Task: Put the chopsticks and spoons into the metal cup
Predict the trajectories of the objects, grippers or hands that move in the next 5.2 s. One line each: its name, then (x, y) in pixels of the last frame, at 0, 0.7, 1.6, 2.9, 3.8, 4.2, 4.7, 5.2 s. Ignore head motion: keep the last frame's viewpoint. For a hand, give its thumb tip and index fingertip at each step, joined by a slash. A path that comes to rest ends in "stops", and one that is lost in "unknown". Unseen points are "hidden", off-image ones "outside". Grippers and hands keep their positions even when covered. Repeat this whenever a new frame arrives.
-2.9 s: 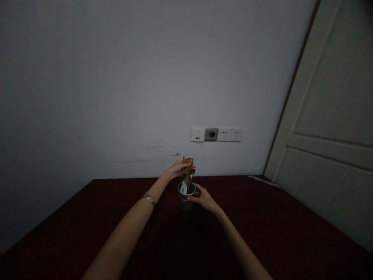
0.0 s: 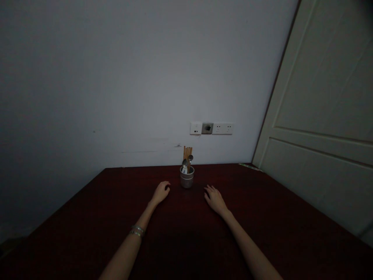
metal cup: (187, 178) (187, 178) (187, 178) (127, 188) (126, 189) (126, 188) stops
short metal spoon: (185, 164) (185, 164) (185, 164) (185, 164) (124, 178) (120, 172) (115, 165) (134, 176)
left hand: (168, 188)/(171, 185) (167, 188)/(171, 185) (167, 189)/(171, 185) (107, 179)/(109, 176) (121, 171)/(123, 172) (111, 161)/(113, 160) (98, 153)/(100, 153) (120, 156)/(123, 157)
right hand: (206, 194)/(204, 189) (206, 193)/(204, 188) (186, 181)/(193, 167) (122, 194)/(130, 180) (122, 197)/(129, 180) (122, 197)/(129, 178) (125, 199)/(130, 177) (128, 176)/(128, 176)

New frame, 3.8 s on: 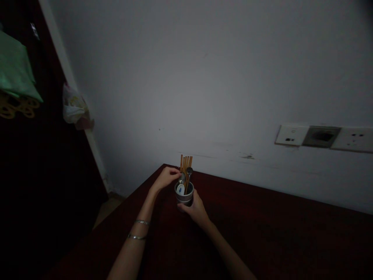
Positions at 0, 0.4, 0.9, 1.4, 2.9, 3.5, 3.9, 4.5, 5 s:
short metal spoon: (182, 181) (180, 175) (177, 168) (194, 185) (202, 195) hidden hidden hidden hidden
white ceramic soup spoon: (181, 190) (181, 190) (181, 190) (181, 190) (180, 190) (180, 190) (181, 186) (168, 169) (161, 177)
left hand: (181, 174)/(183, 176) (174, 162)/(176, 161) (165, 153)/(166, 152) (185, 160)/(187, 162) (182, 187)/(180, 188) (181, 186)/(180, 187) (180, 177)/(180, 179) (160, 159)/(161, 158) (152, 177)/(153, 178)
right hand: (181, 205)/(187, 186) (181, 206)/(187, 184) (184, 210)/(189, 183) (193, 189)/(191, 187) (203, 201)/(204, 200) (186, 196)/(187, 183) (187, 195)/(188, 182) stops

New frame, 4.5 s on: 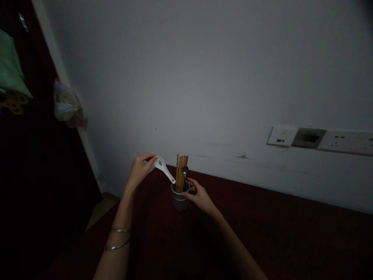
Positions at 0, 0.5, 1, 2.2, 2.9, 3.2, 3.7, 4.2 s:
white ceramic soup spoon: (164, 168) (157, 177) (162, 184) (162, 184) (156, 184) stops
long metal spoon: (184, 178) (184, 178) (184, 178) (184, 178) (181, 177) (181, 178) (181, 178) (183, 164)
left hand: (156, 158)/(158, 158) (148, 176)/(149, 178) (154, 183)/(155, 184) (155, 183)/(156, 185) (171, 176)/(173, 175) (174, 182)/(179, 181) (172, 183)/(178, 183) (174, 182)/(177, 184)
right hand: (183, 194)/(186, 179) (183, 194)/(186, 179) (183, 194)/(186, 179) (183, 194)/(186, 179) (184, 177)/(184, 174) (182, 178)/(182, 178) (183, 177)/(182, 179) (190, 154)/(189, 156)

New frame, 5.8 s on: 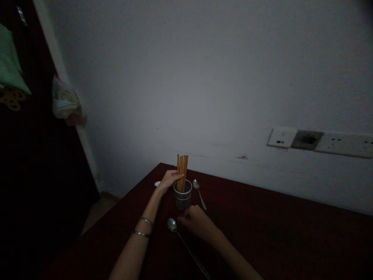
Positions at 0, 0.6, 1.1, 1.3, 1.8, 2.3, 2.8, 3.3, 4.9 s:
wooden chopstick: hidden hidden hidden hidden (180, 170) (163, 156) (181, 164) (196, 172) hidden
wooden chopstick: hidden hidden hidden hidden (179, 170) (162, 156) (177, 164) (192, 175) (216, 188)
left hand: (185, 175)/(185, 174) (185, 175)/(185, 175) (187, 178)/(186, 176) (187, 176)/(187, 176) (184, 170)/(184, 173) (164, 150)/(166, 149) (179, 153)/(182, 154) (194, 161)/(196, 162) unknown
right hand: (181, 219)/(184, 225) (191, 195)/(193, 204) (193, 194)/(191, 188) (192, 195)/(190, 184) (192, 197)/(189, 189) (193, 197)/(189, 188) (194, 182)/(190, 184) (193, 186)/(191, 189) (223, 192)/(220, 191)

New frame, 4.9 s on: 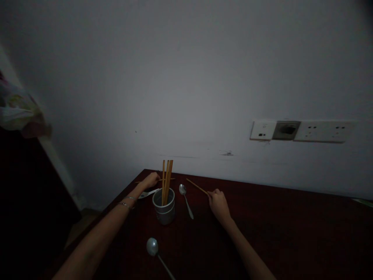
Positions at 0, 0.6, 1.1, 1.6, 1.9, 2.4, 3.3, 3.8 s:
wooden chopstick: hidden hidden hidden (161, 182) (155, 178) (148, 171) (174, 193) (111, 238)
wooden chopstick: hidden hidden hidden (164, 181) (159, 177) (155, 169) (180, 190) outside
right hand: (211, 195)/(208, 194) (210, 197)/(208, 192) (210, 197)/(208, 193) (210, 197)/(208, 192) (210, 197)/(208, 192) (196, 183)/(192, 180) (177, 194)/(176, 193) outside

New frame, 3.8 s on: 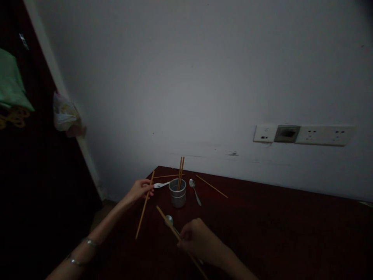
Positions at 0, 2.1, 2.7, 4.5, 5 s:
wooden chopstick: (145, 204) hidden (133, 222) stops
wooden chopstick: (181, 242) (167, 248) stops
wooden chopstick: (180, 173) (180, 172) (178, 170) (151, 187) (155, 190)
wooden chopstick: (182, 173) (182, 172) (181, 170) (216, 205) (216, 206)
left hand: (156, 185)/(154, 184) (181, 170)/(176, 164) (182, 168)/(182, 169) (149, 190)/(151, 193) (153, 193)/(155, 194)
right hand: (182, 244)/(181, 245) (193, 216)/(189, 218) (200, 209)/(197, 211) (220, 215)/(219, 212) (217, 212)/(218, 209)

